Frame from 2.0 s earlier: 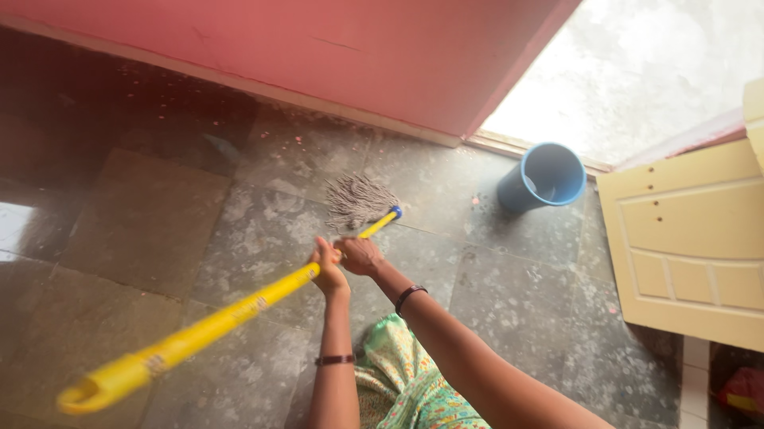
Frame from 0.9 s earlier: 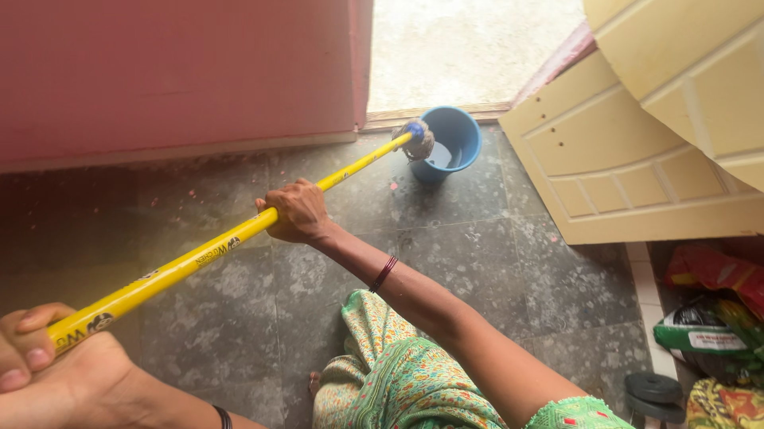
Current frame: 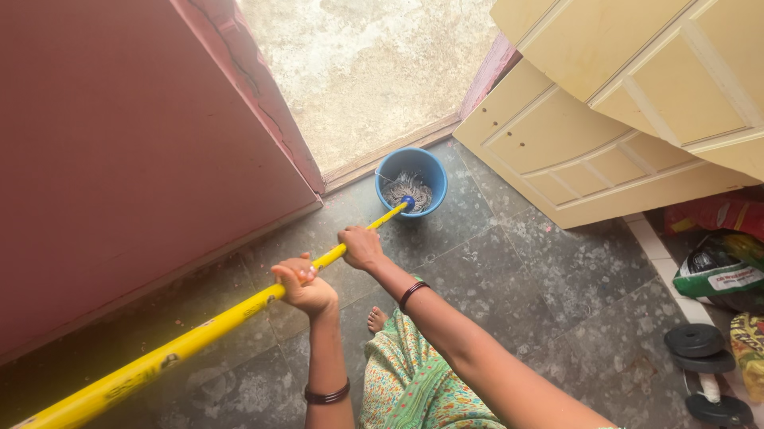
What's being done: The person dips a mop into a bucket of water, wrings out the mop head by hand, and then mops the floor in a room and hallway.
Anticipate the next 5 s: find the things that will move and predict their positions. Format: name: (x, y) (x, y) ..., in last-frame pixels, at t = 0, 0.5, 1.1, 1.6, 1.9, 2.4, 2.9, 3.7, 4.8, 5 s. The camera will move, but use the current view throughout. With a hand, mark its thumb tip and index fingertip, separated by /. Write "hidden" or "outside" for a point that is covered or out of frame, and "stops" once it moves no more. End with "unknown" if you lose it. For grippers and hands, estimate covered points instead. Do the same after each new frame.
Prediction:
string mop with yellow handle: (340, 250) (368, 228) (363, 229) (388, 237) (372, 246) (394, 262) (379, 261) (363, 255) (378, 269) (382, 277)
left hand: (274, 271)/(298, 278) (335, 224)/(352, 236) (281, 266)/(316, 265) (401, 235)/(395, 233) (388, 220)/(368, 219) (399, 269)/(396, 288) (375, 277)/(367, 265) (354, 269)/(352, 260) (376, 296)/(361, 310) (365, 321)/(352, 335)
right hand: (337, 249)/(344, 245) (363, 225)/(367, 227) (349, 235)/(354, 227) (374, 261)/(370, 258) (346, 278)/(350, 275) (397, 297)/(384, 292) (412, 249)/(408, 249) (415, 258)/(412, 258) (413, 232)/(415, 234) (412, 209)/(412, 217)

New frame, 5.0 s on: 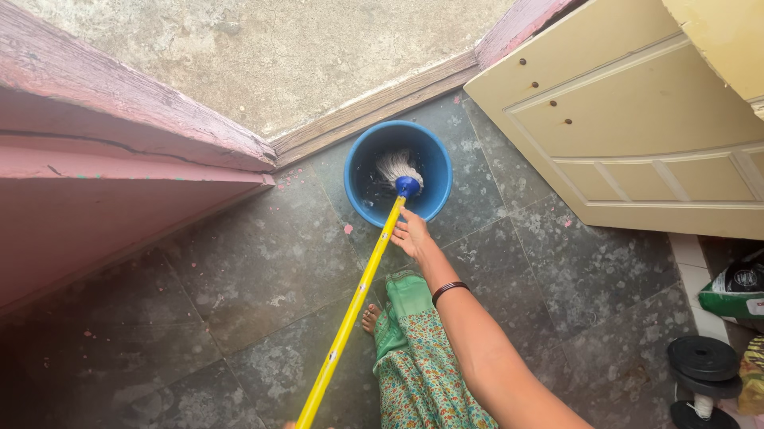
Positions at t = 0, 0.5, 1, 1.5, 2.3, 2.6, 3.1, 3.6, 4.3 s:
string mop with yellow handle: (350, 319) (362, 332) (385, 315) (388, 323) (386, 334) (393, 309) (369, 335) (369, 319) (358, 322)
left hand: (322, 398)/(304, 407) (336, 346)/(327, 342) (385, 178)/(422, 190) (402, 206)/(416, 193) (408, 239)/(410, 228) (424, 221)/(415, 211) (436, 219)/(385, 196) (397, 229)/(393, 210) (426, 228)/(376, 200)
right hand: (399, 206)/(397, 212) (404, 227)/(395, 239) (414, 254)/(397, 264) (409, 275)/(397, 267) (407, 162)/(393, 164) (393, 171)/(396, 170) (403, 172)/(409, 169) (430, 158)/(404, 142) (399, 164)/(403, 163)

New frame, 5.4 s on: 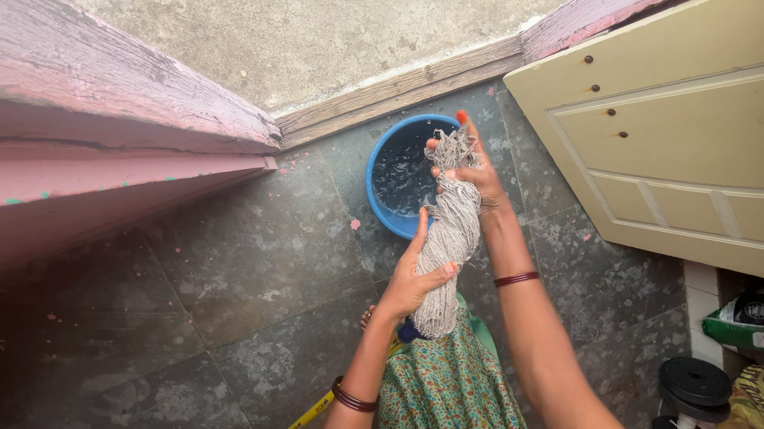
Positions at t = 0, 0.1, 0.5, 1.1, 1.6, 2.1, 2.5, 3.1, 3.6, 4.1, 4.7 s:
string mop with yellow handle: (388, 352) (388, 352) (364, 365) (395, 349) (393, 370) (399, 369) (404, 365) (375, 399) outside outside outside
left hand: (456, 266)/(425, 210) (469, 268)/(434, 209) (469, 255)/(437, 200) (456, 267)/(442, 210) (451, 292)/(444, 230) (473, 287)/(437, 214) (490, 265)/(471, 194) (501, 280)/(473, 214) (506, 333)/(478, 266) (357, 361)/(287, 290) outside
right hand: (453, 176)/(459, 121) (447, 179)/(429, 161) (441, 167)/(441, 171) (483, 160)/(447, 157) (495, 167)/(467, 152) (457, 179)/(448, 154) (463, 167)/(457, 171) (463, 171)/(465, 173) (462, 182)/(458, 177) (346, 386)/(338, 367) outside

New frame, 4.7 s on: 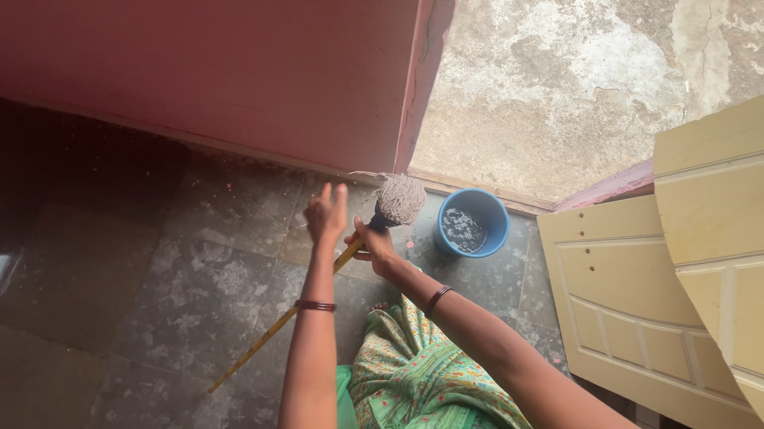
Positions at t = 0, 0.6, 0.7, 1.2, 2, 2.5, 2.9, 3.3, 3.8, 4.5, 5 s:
string mop with yellow handle: (313, 292) (310, 337) (293, 357) (240, 423) outside outside outside outside outside outside outside
left hand: (343, 188)/(327, 183) (271, 341)/(256, 386) (255, 366)/(250, 411) outside outside outside outside outside outside outside outside
right hand: (356, 223)/(354, 236) (399, 207)/(396, 226) (389, 208)/(390, 224) (299, 243)/(305, 243) (211, 252)/(214, 251) outside/(3, 199) (41, 255)/(45, 256) (22, 281)/(20, 280) outside outside outside

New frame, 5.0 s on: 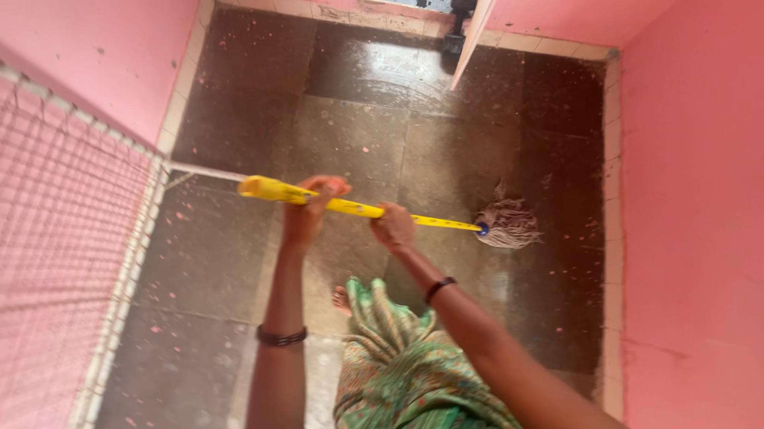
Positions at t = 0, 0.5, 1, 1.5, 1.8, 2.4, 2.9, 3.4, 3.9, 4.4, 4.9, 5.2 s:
string mop with yellow handle: (394, 216) (381, 169) (334, 104) (270, 78) (250, 70) (342, 85) (347, 73) (256, 7) (188, 8) (292, 30) (305, 42) (249, 9)
left hand: (334, 186)/(338, 184) (313, 117)/(325, 108) (269, 72)/(263, 100) (262, 90)/(256, 107) (182, 72)/(191, 81) (256, 54)/(275, 68) (263, 4)/(271, 30) outside outside (215, 13)/(225, 19) outside/(231, 14) outside/(175, 3)
right hand: (376, 214)/(377, 214) (374, 180)/(392, 177) (327, 119)/(337, 123) (265, 120)/(271, 120) (233, 117)/(248, 119) (327, 111)/(338, 113) (339, 94)/(350, 105) (260, 48)/(271, 51) (198, 71)/(199, 68) (296, 75)/(297, 73) (302, 78)/(309, 73) (248, 36)/(259, 33)

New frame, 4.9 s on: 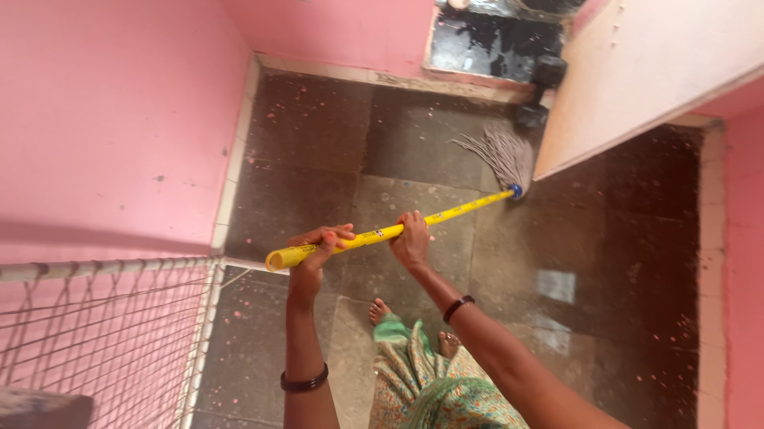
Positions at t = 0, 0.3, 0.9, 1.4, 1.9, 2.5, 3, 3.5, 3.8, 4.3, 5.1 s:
string mop with yellow handle: (412, 225) (353, 203) (257, 193) (271, 235) (398, 255) (336, 212) (248, 227) (273, 288) (337, 307) (441, 303) (291, 347)
left hand: (337, 235)/(348, 245) (279, 232)/(289, 257) (301, 253)/(286, 262) (226, 303)/(238, 308) (323, 284)/(335, 295) (255, 235)/(266, 248) (250, 283)/(247, 295) (255, 364)/(258, 367) (288, 397)/(302, 395) (378, 340)/(384, 350) (208, 422)/outside
right hand: (390, 229)/(398, 225) (335, 197)/(347, 193) (259, 209)/(266, 210) (272, 248)/(272, 244) (386, 256)/(387, 251) (321, 216)/(327, 210) (250, 251)/(248, 237) (270, 306)/(267, 295) (322, 315)/(319, 309) (411, 300)/(416, 296) (281, 330)/(292, 327)

